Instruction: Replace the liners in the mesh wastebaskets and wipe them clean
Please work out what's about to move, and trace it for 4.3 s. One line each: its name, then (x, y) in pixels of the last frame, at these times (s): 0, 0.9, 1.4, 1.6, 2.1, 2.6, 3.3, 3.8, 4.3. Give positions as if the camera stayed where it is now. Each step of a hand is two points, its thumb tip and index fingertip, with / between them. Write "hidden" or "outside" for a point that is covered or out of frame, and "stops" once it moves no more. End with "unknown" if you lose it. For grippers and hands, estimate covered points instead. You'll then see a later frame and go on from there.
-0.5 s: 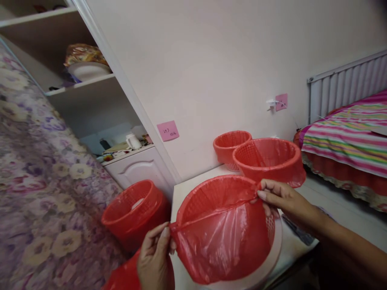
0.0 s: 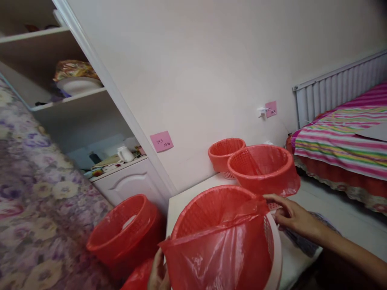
red plastic liner with white waste: (218, 246) (206, 233) (206, 230) (208, 229) (212, 227) (207, 222) (207, 228) (214, 231) (213, 232)
left hand: (173, 255)/(166, 243) (154, 233)/(152, 228) (140, 214)/(146, 212) unknown
right hand: (270, 218)/(262, 203) (239, 170)/(232, 171) (233, 158)/(232, 167) unknown

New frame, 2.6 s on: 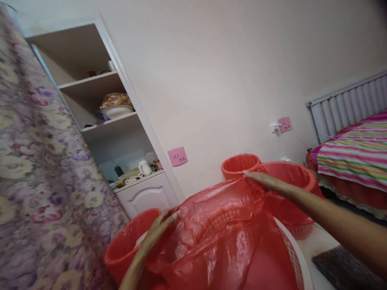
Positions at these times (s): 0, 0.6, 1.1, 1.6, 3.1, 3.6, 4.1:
red plastic liner with white waste: (227, 242) (228, 247) (236, 250) (235, 252) (243, 264) (249, 257) (252, 256)
left hand: (179, 215)/(178, 209) (159, 230)/(159, 217) (196, 268)/(194, 278) outside/(146, 248) (224, 238)/(228, 229) (234, 234)/(234, 221) (240, 240)/(236, 221)
right hand: (245, 176)/(245, 183) (269, 160)/(266, 159) (271, 205)/(268, 215) (293, 199)/(283, 177) unknown

